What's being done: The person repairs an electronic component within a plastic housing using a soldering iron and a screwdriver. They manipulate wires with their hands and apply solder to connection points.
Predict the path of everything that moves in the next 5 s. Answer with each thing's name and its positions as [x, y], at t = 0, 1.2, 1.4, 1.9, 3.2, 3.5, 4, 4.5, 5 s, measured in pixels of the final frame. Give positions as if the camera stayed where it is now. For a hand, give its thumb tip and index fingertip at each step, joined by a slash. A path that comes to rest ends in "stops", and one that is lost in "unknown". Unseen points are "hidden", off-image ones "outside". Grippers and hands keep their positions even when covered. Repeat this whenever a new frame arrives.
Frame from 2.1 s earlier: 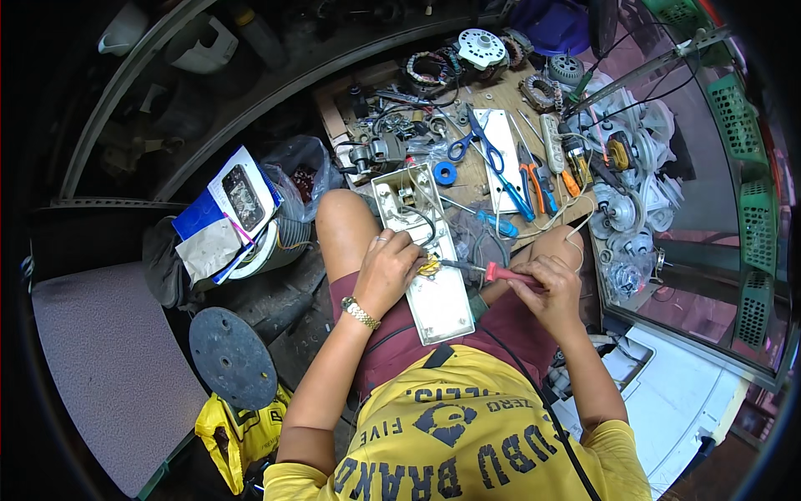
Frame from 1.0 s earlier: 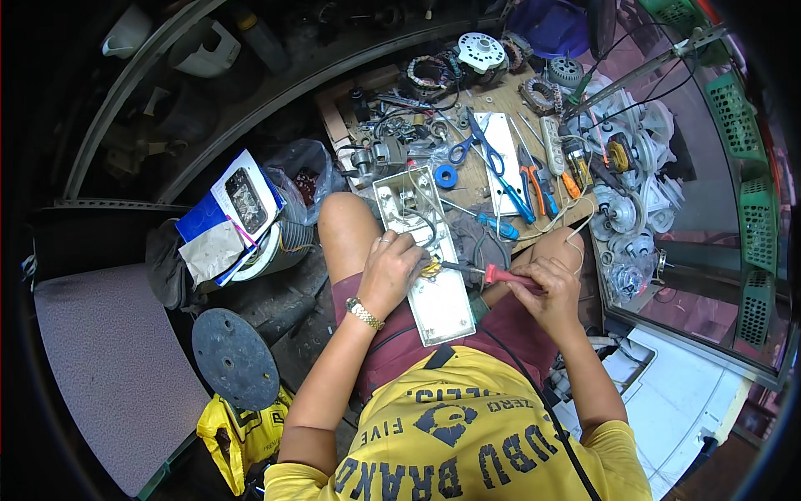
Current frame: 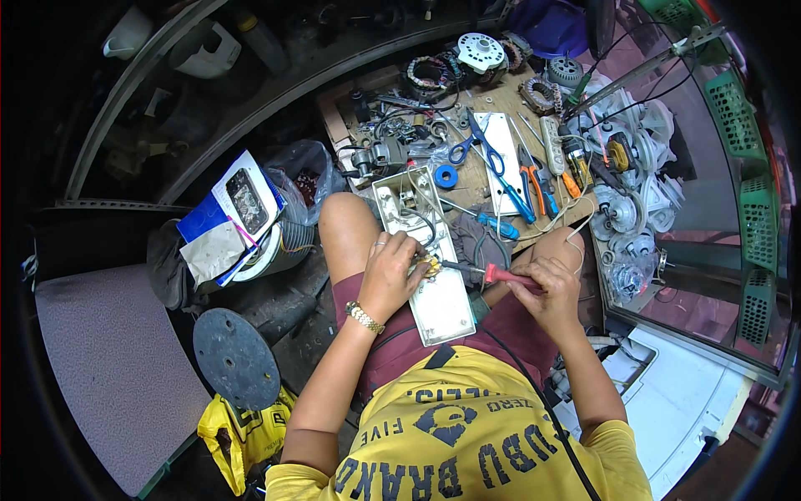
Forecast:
red-handled soldering iron: [496, 273] [496, 273] [496, 274] [551, 202] [499, 112] [499, 112] [499, 112] [498, 111] [540, 120]
left hand: [423, 267]/[417, 255] [422, 267]/[415, 256] [422, 268]/[415, 256] [414, 274]/[410, 255] [404, 287]/[402, 276] [426, 285]/[427, 272] [427, 279]/[424, 274] [425, 283]/[422, 276] [431, 285]/[429, 279]
right hand: [512, 285]/[518, 274] [511, 285]/[518, 274] [512, 285]/[518, 274] [556, 219]/[558, 207] [495, 154]/[496, 142] [537, 189]/[538, 182] [526, 163]/[530, 157] [486, 128]/[502, 124] [549, 141]/[559, 132]

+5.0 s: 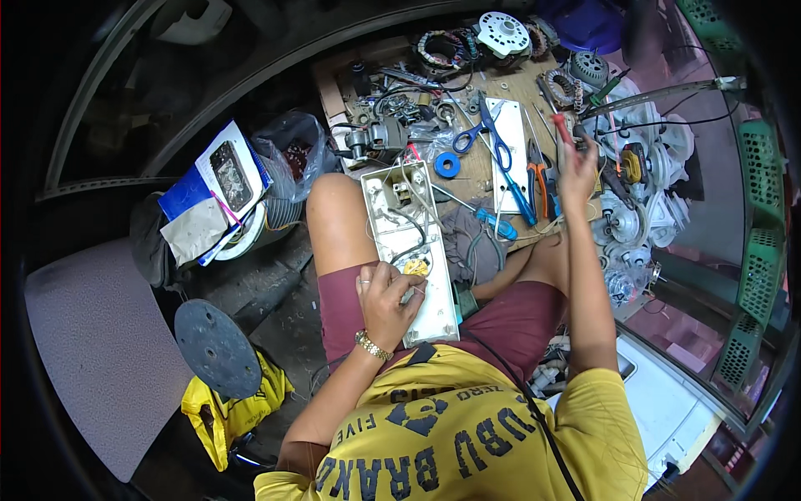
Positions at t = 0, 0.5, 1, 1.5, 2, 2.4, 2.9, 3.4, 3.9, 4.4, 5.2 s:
red-handled soldering iron: [559, 123] [525, 258] [438, 272] [428, 272] [424, 275] [413, 283] [398, 277] [430, 276] [443, 256] [444, 255] [437, 256]
white rectangular plastic housing: [411, 253] [413, 258] [412, 260] [412, 260] [414, 260] [414, 261] [412, 283] stops
left hand: [419, 290]/[417, 285] [422, 293]/[425, 284] [407, 302]/[414, 295] [407, 297]/[416, 279] [409, 296]/[414, 280] [403, 300]/[403, 284] [430, 274]/[418, 228] [441, 267]/[439, 250] [450, 269]/[434, 248] [444, 262]/[432, 246] [440, 265]/[432, 249]
right hand: [565, 146]/[577, 137] [557, 255]/[561, 240] [471, 259]/[471, 246] [457, 259]/[457, 244] [451, 257]/[451, 249] [433, 263]/[437, 258] [415, 270]/[410, 256] [443, 268]/[435, 250] [475, 242]/[500, 228] [470, 240]/[499, 222] [519, 293]/[500, 280]

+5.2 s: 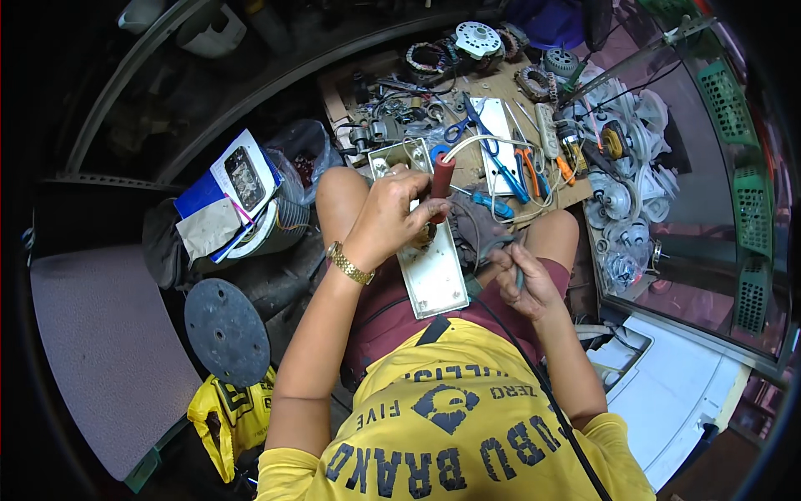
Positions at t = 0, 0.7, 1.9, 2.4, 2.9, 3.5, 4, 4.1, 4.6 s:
red-handled soldering iron: [439, 195] [430, 197] [421, 192] [420, 191] [420, 193] [410, 209] [402, 214] stops
gray-green handled pliers: [516, 268] [486, 264] [444, 234] [445, 235] [444, 239] [485, 262] [507, 243] [511, 243] [503, 254]
left hand: [443, 208]/[434, 194] [433, 207]/[428, 195] [428, 197]/[422, 188] [423, 198]/[418, 184] [425, 199]/[418, 191] [411, 212]/[400, 205] [401, 210]/[402, 204] [402, 207]/[402, 199] [399, 216]/[400, 209]
right hand: [521, 245]/[501, 235] [469, 279]/[480, 248] [460, 249]/[453, 242] [460, 244]/[454, 238] [461, 255]/[452, 242] [482, 269]/[485, 243] [526, 222]/[505, 225] [523, 225]/[502, 229] [510, 245]/[488, 230]

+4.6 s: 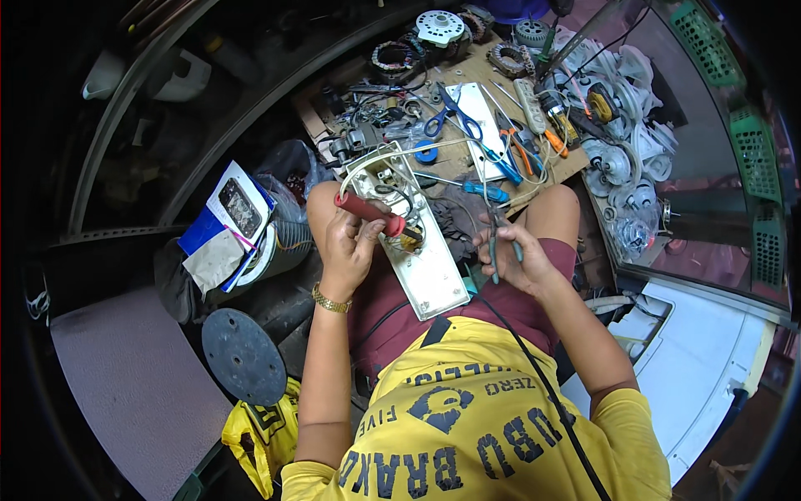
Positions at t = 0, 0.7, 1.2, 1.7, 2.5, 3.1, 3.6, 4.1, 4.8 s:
gray-green handled pliers: [496, 240] [478, 242] [476, 245] [446, 261] [444, 250] [440, 247] [447, 247] stops
right hand: [500, 231]/[477, 219] [473, 255]/[464, 223] [467, 264]/[462, 226] [454, 281]/[443, 244] [453, 270]/[440, 244] [451, 270]/[438, 247] [448, 257]/[441, 242] stops

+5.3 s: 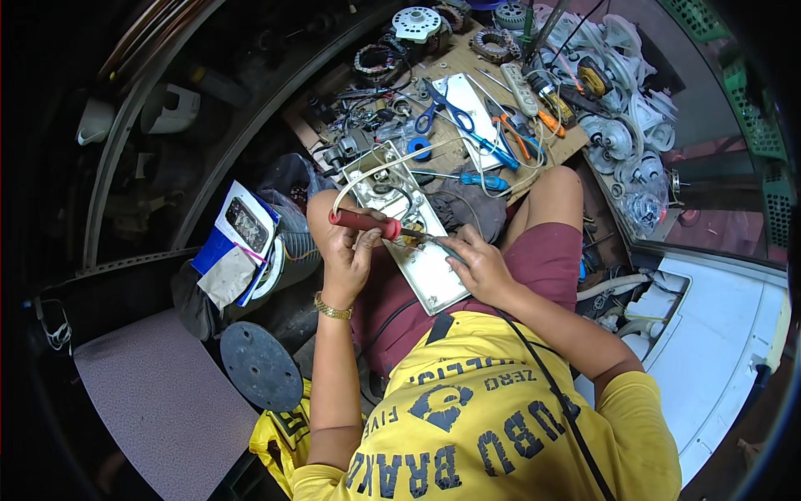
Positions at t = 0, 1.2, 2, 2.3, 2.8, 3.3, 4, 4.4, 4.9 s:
red-handled soldering iron: [380, 227] [385, 226] [386, 224] [408, 165] [484, 177] [435, 193] [433, 196] [431, 198] [429, 203]
gray-green handled pliers: [446, 248] [446, 243] [439, 230] [483, 151] [454, 155] [418, 162] stops
left hand: [376, 228]/[377, 221] [380, 228]/[382, 222] [382, 227]/[381, 218] [409, 178]/[399, 164] [464, 206]/[457, 169] [405, 241]/[373, 224] [420, 236]/[383, 223] stops
right hand: [449, 261]/[440, 242] [445, 254]/[454, 239] [445, 240]/[450, 232] [478, 156]/[486, 143] [484, 185]/[480, 156] [432, 197]/[435, 184] [429, 202]/[432, 186] [427, 205]/[431, 194] [421, 214]/[424, 202]

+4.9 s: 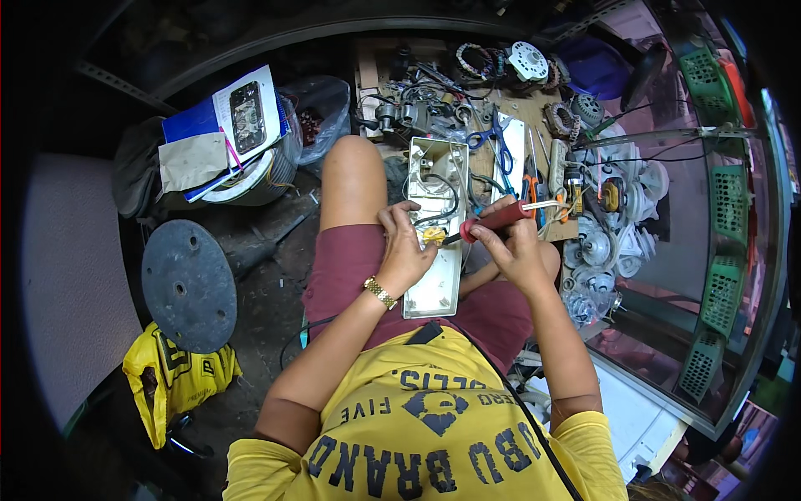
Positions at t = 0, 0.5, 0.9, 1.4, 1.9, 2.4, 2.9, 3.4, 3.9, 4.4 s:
red-handled soldering iron: [483, 225] [474, 233] [487, 225] [485, 224] [473, 227] [456, 204] [485, 200] [477, 211] [470, 202] [480, 209]
right hand: [471, 230]/[478, 221] [461, 241]/[475, 230] [473, 227]/[487, 225] [474, 223]/[488, 222] [455, 236]/[470, 232] [436, 221]/[458, 218] [469, 197]/[481, 200] [461, 206]/[473, 212] [456, 208]/[471, 215] [462, 204]/[473, 210]

